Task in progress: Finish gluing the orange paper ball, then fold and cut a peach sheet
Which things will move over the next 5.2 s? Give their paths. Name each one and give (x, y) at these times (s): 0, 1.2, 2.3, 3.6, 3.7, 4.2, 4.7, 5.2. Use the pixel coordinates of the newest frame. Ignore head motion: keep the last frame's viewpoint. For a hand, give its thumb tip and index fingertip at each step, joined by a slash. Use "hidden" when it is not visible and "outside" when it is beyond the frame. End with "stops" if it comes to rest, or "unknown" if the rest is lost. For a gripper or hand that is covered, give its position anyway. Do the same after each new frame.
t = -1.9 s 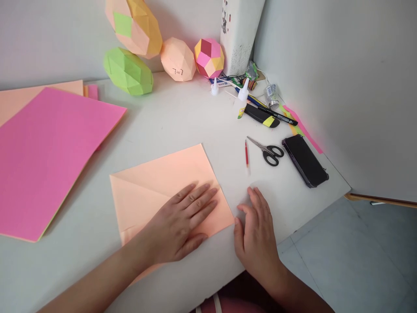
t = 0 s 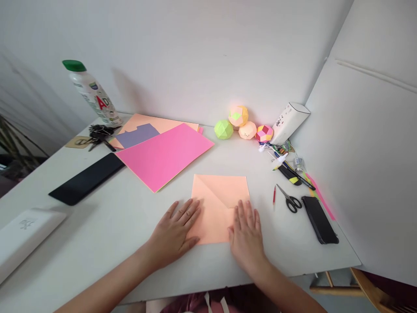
peach paper sheet: (219, 208) (224, 206) (224, 208) (219, 192) (218, 191) (212, 186) (218, 184) (211, 186)
left hand: (199, 237)/(204, 209) (190, 243)/(201, 209) (186, 245)/(201, 212) (213, 211)/(210, 217) (211, 209)/(207, 218) (197, 198)/(193, 207) (207, 208)/(209, 214) (201, 217)/(204, 224)
right hand: (230, 226)/(233, 206) (209, 246)/(194, 244) (270, 241)/(259, 242) (218, 212)/(217, 215) (224, 210)/(223, 214) (264, 187)/(261, 189) (240, 197)/(233, 202) (253, 188)/(242, 190)

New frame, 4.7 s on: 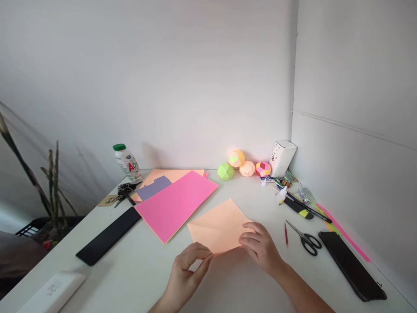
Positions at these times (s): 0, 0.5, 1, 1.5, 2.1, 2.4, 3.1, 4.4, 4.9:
peach paper sheet: (221, 228) (215, 230) (220, 238) (223, 241) (224, 243) (211, 246) (206, 244) (205, 251) (205, 251)
black and yellow utility knife: (297, 206) (297, 206) (297, 206) (297, 206) (297, 206) (297, 206) (297, 207) (245, 234) (241, 233)
left hand: (211, 257)/(214, 263) (207, 269)/(210, 277) (222, 287)/(224, 296) (181, 227)/(187, 223) (205, 242)/(211, 227) (225, 279)/(230, 250) (218, 265)/(222, 246) (213, 255)/(220, 246) (213, 256)/(218, 246)
right hand: (245, 239)/(238, 246) (257, 227)/(247, 231) (265, 224)/(255, 226) (265, 224)/(255, 227) (261, 222)/(250, 223) (276, 213)/(270, 211) (301, 214)/(298, 213) (247, 233)/(245, 237) (244, 239)/(241, 233)

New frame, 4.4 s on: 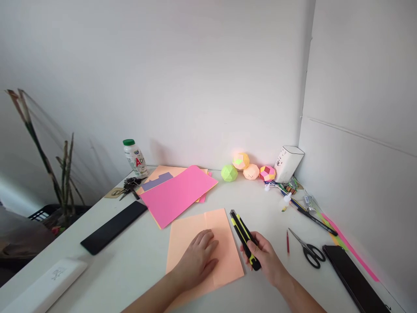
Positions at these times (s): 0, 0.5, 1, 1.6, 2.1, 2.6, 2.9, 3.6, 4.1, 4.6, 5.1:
black and yellow utility knife: (245, 239) (242, 238) (241, 242) (242, 247) (244, 248) (247, 249) (248, 253) (251, 259) (254, 259) (266, 236) (273, 246)
right hand: (248, 239)/(245, 242) (244, 245)/(241, 238) (242, 243)/(243, 244) (244, 247)/(239, 242) (245, 246)/(240, 243) (244, 239)/(250, 249) (245, 241)/(251, 251) (243, 241)/(250, 250) (250, 235)/(247, 240) (262, 237)/(262, 228) (228, 252)/(226, 233)

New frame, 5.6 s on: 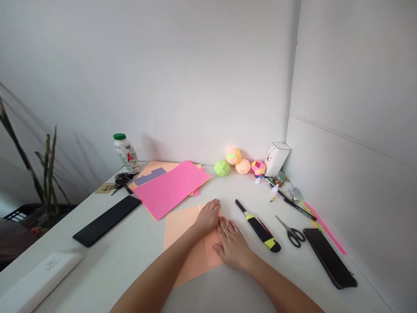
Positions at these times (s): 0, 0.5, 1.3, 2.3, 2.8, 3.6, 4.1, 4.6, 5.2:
black and yellow utility knife: (261, 230) (261, 230) (255, 223) (270, 294) (269, 295) (270, 296) (269, 292) (265, 294) (260, 297)
left hand: (216, 212)/(220, 208) (222, 215)/(222, 206) (231, 223)/(223, 213) (229, 222)/(222, 211) (229, 222)/(222, 211) (229, 222)/(221, 211) (229, 222)/(221, 211) (229, 222)/(221, 218) (228, 229)/(222, 215)
right hand: (214, 242)/(216, 221) (221, 260)/(224, 235) (263, 234)/(259, 224) outside/(280, 297) outside/(277, 296) outside/(278, 297) outside/(277, 296) outside/(272, 300) outside/(266, 308)

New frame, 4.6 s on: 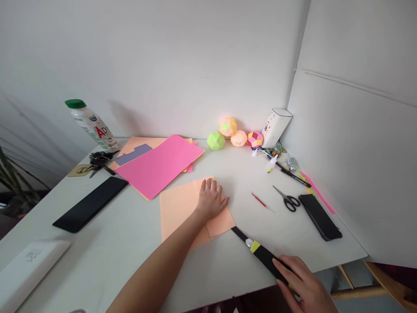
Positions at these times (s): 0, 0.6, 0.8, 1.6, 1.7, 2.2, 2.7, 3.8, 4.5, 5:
black and yellow utility knife: (266, 257) (263, 261) (263, 261) (260, 258) (260, 257) (260, 251) (258, 245) (251, 226) (247, 220) (238, 201)
left hand: (228, 196)/(220, 192) (227, 203)/(220, 190) (228, 203)/(220, 190) (229, 203)/(221, 190) (229, 203)/(221, 190) (229, 203)/(220, 190) (231, 203)/(221, 188) (236, 208)/(220, 188) (227, 205)/(219, 187) (227, 206)/(217, 183)
right hand: (282, 280)/(272, 261) (279, 284)/(267, 267) (277, 282)/(265, 267) (275, 279)/(262, 262) (276, 277)/(263, 261) (275, 269)/(264, 255) (273, 261)/(262, 248) (261, 237)/(252, 227) (259, 232)/(250, 223) (246, 211)/(240, 204)

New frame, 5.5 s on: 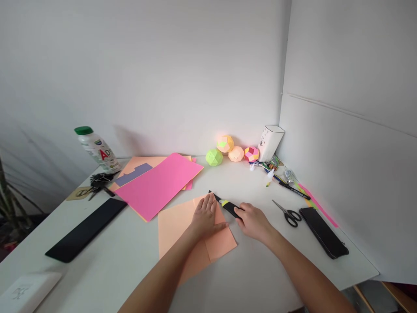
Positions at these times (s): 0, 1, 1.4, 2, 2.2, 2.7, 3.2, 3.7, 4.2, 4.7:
peach paper sheet: (194, 236) (194, 236) (195, 235) (195, 236) (195, 236) (195, 236) (195, 236) (196, 239) (196, 243) (198, 245)
black and yellow utility knife: (231, 208) (257, 194) stops
narrow peach paper strip: hidden (218, 228) (237, 195) stops
left hand: (226, 222)/(217, 199) (203, 199)/(203, 194) (202, 197)/(204, 194) (200, 197)/(205, 196) (199, 197)/(204, 196) (199, 197)/(204, 196) (199, 196)/(205, 196) (202, 198)/(204, 196) (198, 209)/(192, 202) (196, 206)/(194, 203)
right hand: (239, 218)/(235, 213) (223, 242)/(215, 223) (244, 207)/(237, 200) (249, 206)/(239, 205) (248, 206)/(239, 205) (238, 216)/(229, 216) (228, 243)/(223, 237) (228, 242)/(224, 238) (229, 241)/(224, 238) (229, 236)/(223, 223)

